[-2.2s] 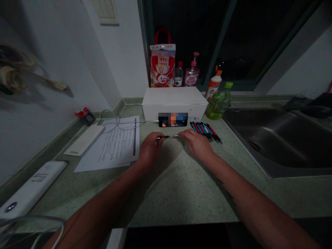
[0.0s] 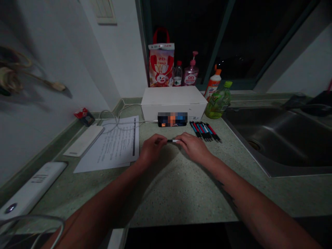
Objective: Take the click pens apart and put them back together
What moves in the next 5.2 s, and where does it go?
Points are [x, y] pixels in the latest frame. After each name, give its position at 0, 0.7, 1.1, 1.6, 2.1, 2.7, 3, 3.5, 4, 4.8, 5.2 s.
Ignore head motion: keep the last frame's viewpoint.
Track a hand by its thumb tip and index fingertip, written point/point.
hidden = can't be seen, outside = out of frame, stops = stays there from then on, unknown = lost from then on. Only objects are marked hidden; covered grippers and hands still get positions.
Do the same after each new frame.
white click pen: [175, 141] [176, 141] [175, 141] [180, 140] [180, 140] [190, 130] [215, 122] [205, 123] hidden hidden hidden
black grip section of the white pen: [169, 141] [169, 141] [170, 141] [174, 149] [173, 150] [191, 143] hidden hidden hidden hidden hidden
left hand: [165, 140]/[165, 141] [165, 142]/[166, 141] [166, 140]/[167, 142] [173, 154]/[174, 154] [173, 154]/[175, 155] [174, 152]/[178, 147] [171, 152]/[176, 147] [172, 152]/[177, 148] [173, 152]/[177, 147] [176, 154]/[179, 147] [175, 150]/[178, 144]
right hand: [177, 141]/[174, 142] [177, 142]/[174, 142] [176, 143]/[173, 144] [181, 130]/[182, 127] [181, 130]/[181, 127] [187, 127]/[185, 124] [213, 124]/[216, 120] [195, 132]/[202, 124] [206, 132]/[208, 128] [213, 139]/[215, 136] [210, 132]/[213, 128]

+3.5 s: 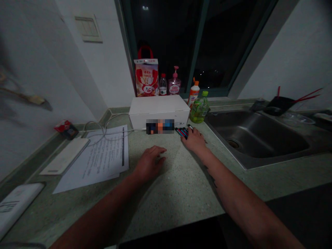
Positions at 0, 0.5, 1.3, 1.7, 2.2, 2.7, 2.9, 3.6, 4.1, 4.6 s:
bunch of colored click pens: [185, 133] [189, 133] [192, 138] [192, 133] [137, 160] [131, 151] [141, 148] [145, 149] [152, 148] [131, 137]
left hand: [162, 158]/[166, 153] [163, 158]/[166, 152] [166, 159]/[168, 152] [165, 156]/[167, 150] [160, 146]/[158, 144] [151, 139]/[149, 139] [155, 143]/[151, 141] [158, 146]/[155, 145] [158, 150]/[157, 150] [133, 143]/[131, 142]
right hand: [182, 136]/[189, 128] [192, 135]/[194, 132] [199, 142]/[201, 139] [196, 135]/[198, 132] [147, 153]/[144, 143] [161, 149]/[159, 144] [163, 146]/[161, 136] [160, 148]/[157, 134] [155, 158]/[154, 140] [157, 154]/[157, 138]

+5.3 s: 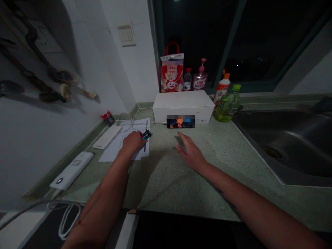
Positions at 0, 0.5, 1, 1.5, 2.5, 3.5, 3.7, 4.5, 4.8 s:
red click pen barrel: hidden hidden hidden [172, 139] [184, 143] [188, 143] [189, 143] [185, 142] [185, 142]
left hand: [146, 141]/[142, 137] [144, 144]/[142, 140] [143, 144]/[142, 143] [169, 139]/[171, 140] [172, 142]/[174, 148] [177, 147]/[179, 146] [177, 145]/[179, 145] [174, 142]/[174, 148] [176, 143]/[176, 147]
right hand: [176, 145]/[177, 132] [176, 146]/[176, 132] [176, 146]/[175, 134] [176, 145]/[172, 136] [184, 144]/[180, 145] [187, 133]/[186, 133] [189, 133]/[188, 132] [183, 144]/[181, 144] [183, 143]/[181, 144]

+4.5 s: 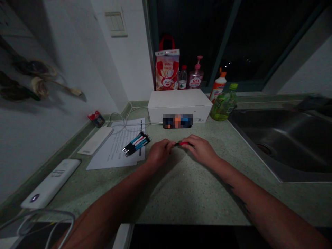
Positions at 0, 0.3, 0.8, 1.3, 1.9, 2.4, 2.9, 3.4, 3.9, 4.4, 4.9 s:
black grip section of the red pen: [176, 144] [176, 144] [174, 147] [174, 146] [175, 147] [173, 146] [165, 147] [157, 147] [157, 147] hidden hidden
thin pen ink refill: hidden hidden hidden hidden hidden [179, 144] [170, 142] [172, 141] stops
left hand: [173, 143]/[173, 149] [175, 145]/[175, 148] [175, 149]/[178, 148] [175, 146]/[177, 146] [176, 148]/[178, 148] [174, 147]/[177, 147] [163, 145]/[164, 146] [179, 147]/[180, 149] [177, 152]/[180, 151] [174, 149]/[176, 149] [166, 144]/[166, 145]
right hand: [182, 145]/[180, 145] [182, 145]/[180, 145] [181, 148]/[178, 147] [181, 145]/[179, 148] [181, 146]/[179, 147] [183, 145]/[181, 145] [186, 141]/[185, 140] [182, 144]/[179, 145] [183, 148]/[181, 146] [183, 147]/[180, 147] [182, 144]/[180, 140]

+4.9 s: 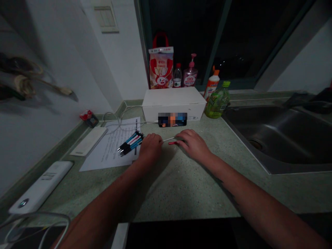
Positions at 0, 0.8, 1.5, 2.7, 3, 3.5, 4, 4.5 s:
black grip section of the red pen: hidden hidden [164, 145] [174, 141] [174, 141] [174, 143] [178, 140] [176, 155]
thin pen ink refill: [169, 140] [174, 142] [175, 149] stops
left hand: [161, 142]/[162, 144] [167, 144]/[169, 146] [166, 145]/[168, 141] [168, 142]/[170, 143] [170, 143]/[171, 144] [170, 143]/[171, 145] [170, 143]/[171, 143] [163, 149]/[166, 149]
right hand: [177, 142]/[175, 139] [181, 141]/[179, 143] [182, 149]/[181, 149] [178, 141]/[178, 141] [177, 141]/[177, 145] [176, 142]/[173, 143] [179, 142]/[176, 141] [177, 156]/[173, 153]

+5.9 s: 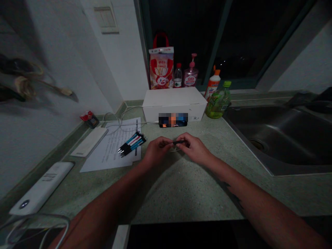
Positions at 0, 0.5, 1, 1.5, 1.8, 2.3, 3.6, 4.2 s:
black grip section of the red pen: [178, 142] [179, 142] [175, 143] [171, 145] [182, 155] [178, 154] stops
left hand: [173, 144]/[171, 144] [172, 144]/[171, 144] [172, 144]/[172, 145] [172, 147]/[174, 148] [174, 156]/[177, 156] [168, 146]/[171, 147] [168, 150]/[169, 154] [169, 147]/[171, 150]
right hand: [177, 145]/[176, 142] [176, 144]/[175, 142] [178, 143]/[177, 145] [177, 144]/[179, 149] [182, 145]/[181, 146] [181, 149]/[181, 151] [182, 149]/[182, 152] [181, 144]/[179, 145]

